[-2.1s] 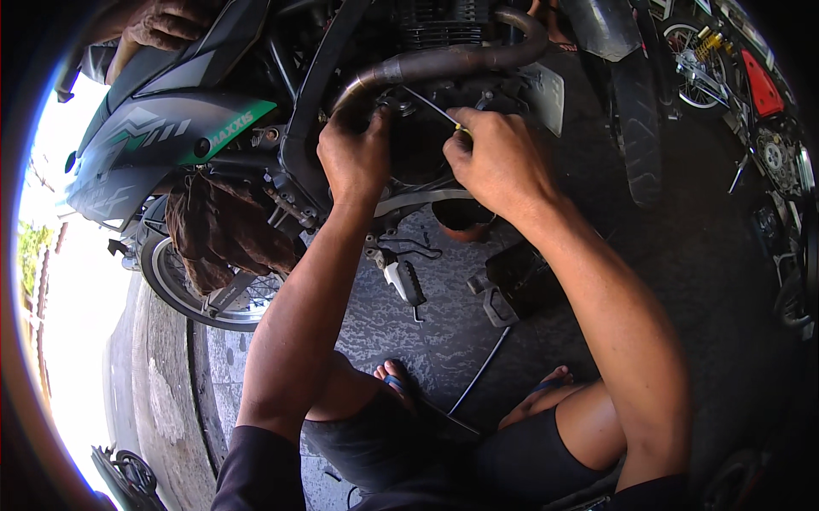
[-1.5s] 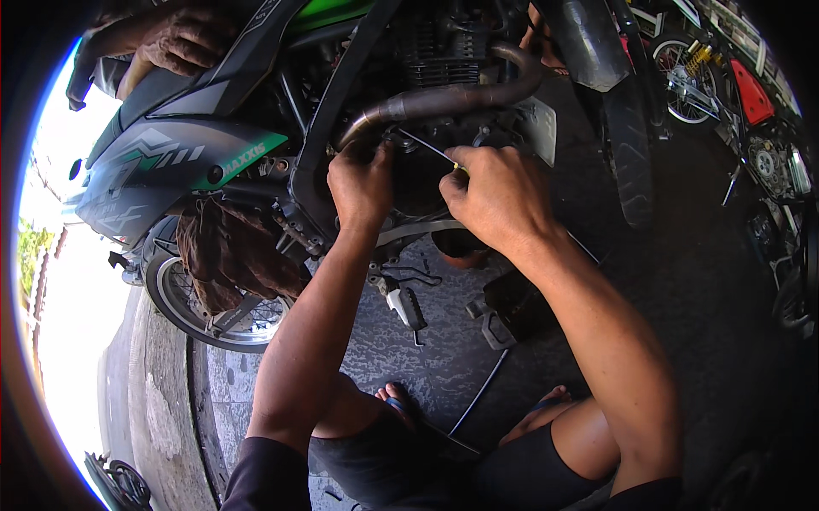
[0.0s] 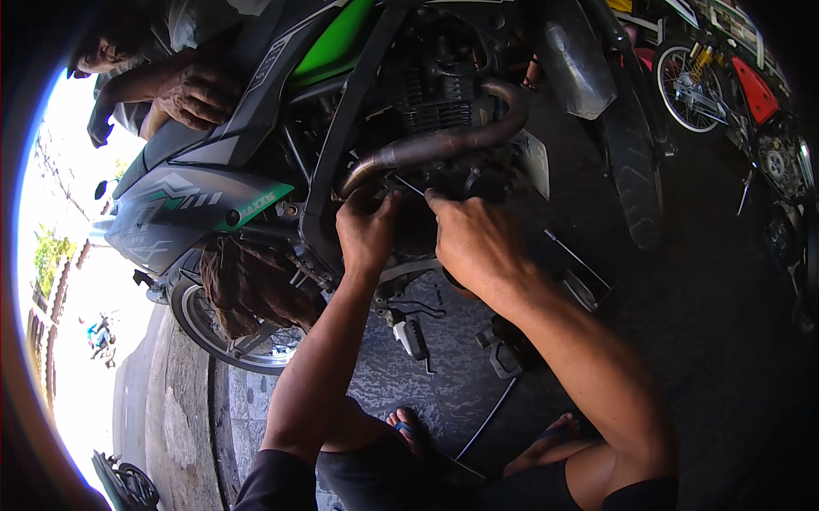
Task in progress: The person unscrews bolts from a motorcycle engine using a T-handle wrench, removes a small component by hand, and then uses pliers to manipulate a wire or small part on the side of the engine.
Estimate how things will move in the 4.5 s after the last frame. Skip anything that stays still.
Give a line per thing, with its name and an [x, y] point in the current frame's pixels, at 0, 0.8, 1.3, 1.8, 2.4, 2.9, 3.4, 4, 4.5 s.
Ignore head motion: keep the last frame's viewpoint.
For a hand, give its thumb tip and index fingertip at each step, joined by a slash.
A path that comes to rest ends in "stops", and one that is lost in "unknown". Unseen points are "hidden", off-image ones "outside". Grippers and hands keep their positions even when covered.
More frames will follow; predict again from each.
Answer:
screwdriver with yellow and black handle: [424, 193] [420, 192] [450, 189] [478, 204] [570, 462] [547, 457] hidden hidden hidden
left hand: [393, 192]/[379, 183] [385, 193]/[373, 177] [378, 193]/[373, 179] [367, 181]/[366, 174] [446, 314]/[450, 312] [478, 352]/[479, 350] [486, 362]/[490, 353] [500, 337]/[503, 322] [440, 311]/[441, 295]
right hand: [451, 218]/[445, 208] [442, 216]/[431, 202] [456, 204]/[448, 192] [490, 216]/[491, 216] [564, 473]/[574, 477] outside outside/[594, 510] [682, 457]/[698, 435] [500, 242]/[488, 227]

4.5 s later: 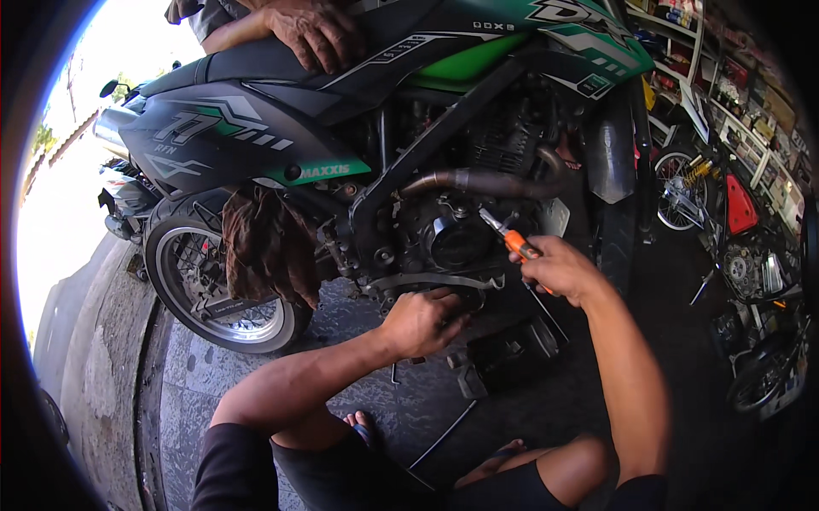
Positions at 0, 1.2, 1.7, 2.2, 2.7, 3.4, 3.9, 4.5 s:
orange-handled pliers: [514, 240] [480, 216] [480, 211] [487, 212] [490, 209] [495, 213] [498, 221] [432, 251]
left hand: [462, 320]/[463, 307] [436, 210]/[429, 205] [443, 211]/[437, 213] [454, 212]/[448, 219] [456, 212]/[453, 221] [451, 213]/[449, 214] [442, 213]/[439, 211] [417, 210]/[417, 229]
right hand: [528, 275]/[517, 261] [484, 233]/[480, 235] [492, 219]/[483, 223] [506, 218]/[495, 220] [508, 216]/[502, 215] [502, 222]/[499, 225] [507, 237]/[518, 243] [457, 281]/[438, 258]

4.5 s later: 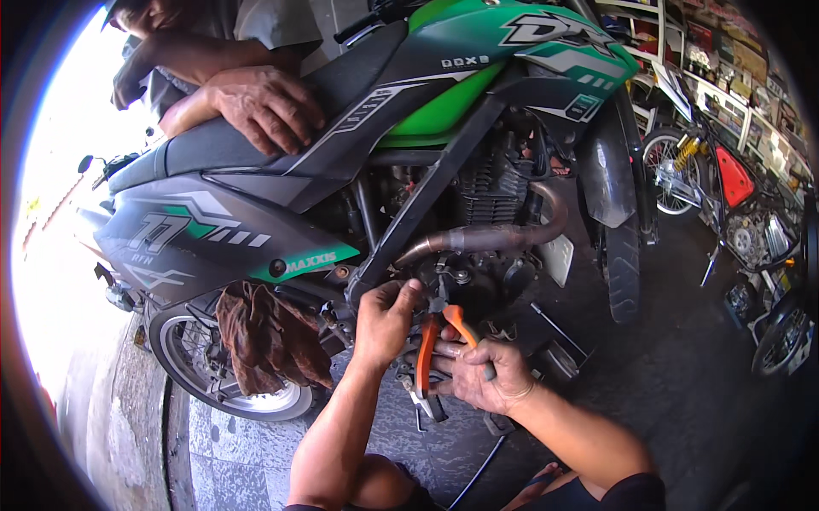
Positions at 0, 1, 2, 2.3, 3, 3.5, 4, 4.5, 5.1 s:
orange-handled pliers: [440, 327] [436, 281] [487, 297] [515, 270] [483, 250] [481, 252] [481, 256] [482, 254] [473, 244]
left hand: [417, 280]/[420, 296] [378, 253]/[419, 276] [485, 328]/[466, 315] [453, 296]/[447, 297] [463, 275]/[451, 268] [460, 273]/[455, 274] [461, 274]/[456, 283] stops
right hand: [470, 355]/[447, 333] [474, 276]/[437, 277] [534, 317]/[488, 301] [537, 310]/[516, 282] [506, 269]/[507, 245] [498, 262]/[497, 257] [505, 269]/[493, 266] [511, 271]/[492, 263] [508, 257]/[496, 249]

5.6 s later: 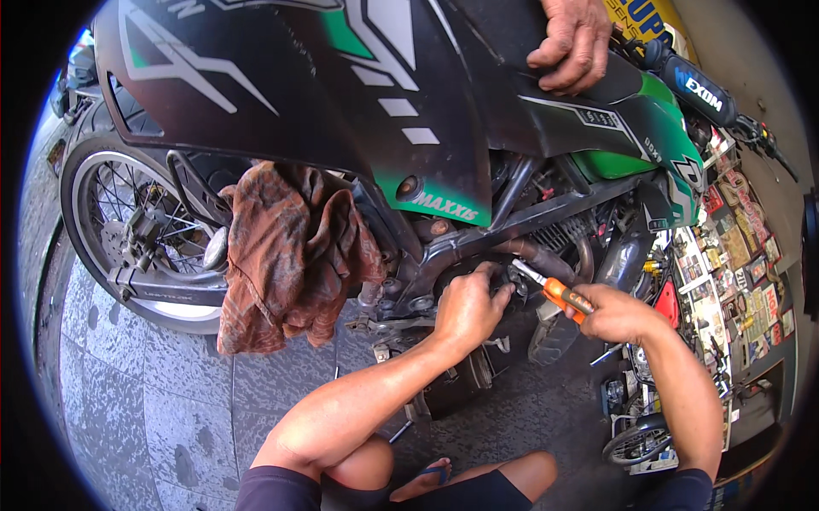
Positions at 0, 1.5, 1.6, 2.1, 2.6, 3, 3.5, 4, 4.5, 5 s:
orange-handled pliers: [558, 293] [512, 414] [506, 417] [516, 421] [503, 423] [492, 419] [489, 422] [492, 418] [532, 353] [528, 340]
left hand: [507, 286]/[493, 272] [496, 265]/[489, 268] [499, 266]/[486, 260] [497, 268]/[486, 258] [494, 271]/[474, 253] [494, 284]/[470, 249] [499, 280]/[475, 251] [502, 276]/[481, 250] [500, 275]/[488, 250] [492, 264]/[477, 263]
right hand: [588, 332]/[571, 313] [521, 446]/[520, 420] [518, 450]/[517, 423] [524, 451]/[527, 422] [519, 451]/[518, 424] [514, 448]/[509, 423] [509, 452]/[502, 427] [504, 447]/[499, 422] [542, 408]/[527, 379] [533, 404]/[528, 362]

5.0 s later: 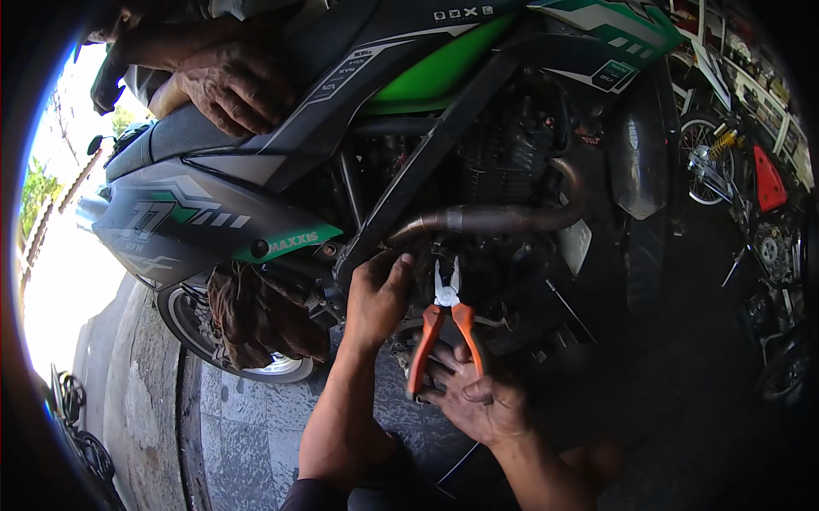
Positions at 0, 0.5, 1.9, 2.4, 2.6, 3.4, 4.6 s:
orange-handled pliers: [447, 322] [399, 283] [412, 201] [411, 202] [411, 203] [400, 223] [505, 367]
left hand: [408, 254]/[415, 256] [315, 264]/[379, 256] [381, 180]/[380, 189] [375, 184]/[383, 204] [368, 186]/[376, 206] [359, 205]/[371, 221] [494, 406]/[484, 378]
right hand: [475, 398]/[458, 348] [409, 320]/[404, 274] [403, 209]/[391, 185] [397, 212]/[388, 187] [397, 214]/[387, 194] [387, 229]/[380, 204] [529, 393]/[524, 358]

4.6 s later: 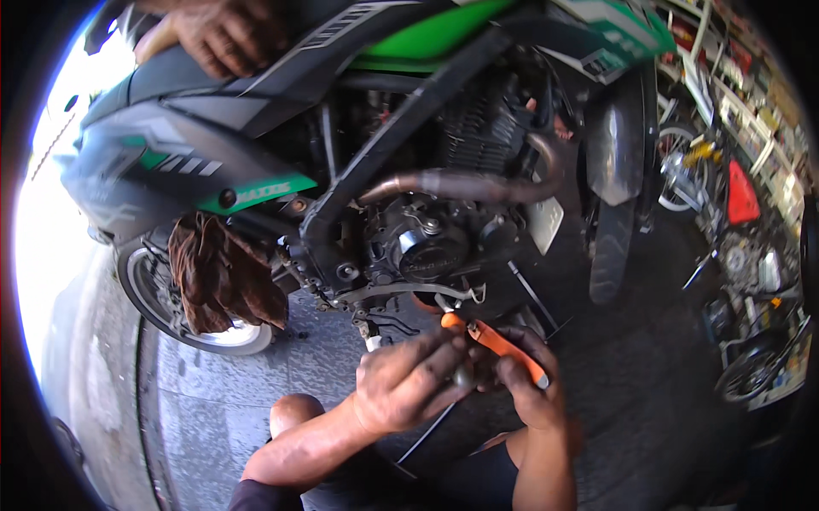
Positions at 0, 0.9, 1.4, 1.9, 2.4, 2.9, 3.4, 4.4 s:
orange-handled pliers: [476, 335] [545, 328] [490, 279] [464, 230] [465, 228] [459, 229] [459, 230] hidden
left hand: [465, 375]/[457, 343] [389, 216]/[378, 201] [403, 216]/[396, 195] [410, 215]/[409, 191] [415, 213]/[413, 191] [404, 216]/[401, 191] [392, 213]/[384, 202] [403, 233]/[412, 205]
right hand: [501, 362]/[494, 329] [562, 350]/[536, 350] [499, 317]/[495, 302] [477, 275]/[483, 247] [478, 263]/[485, 240] [474, 265]/[476, 263] [477, 264]/[485, 264] [567, 422]/[565, 419]

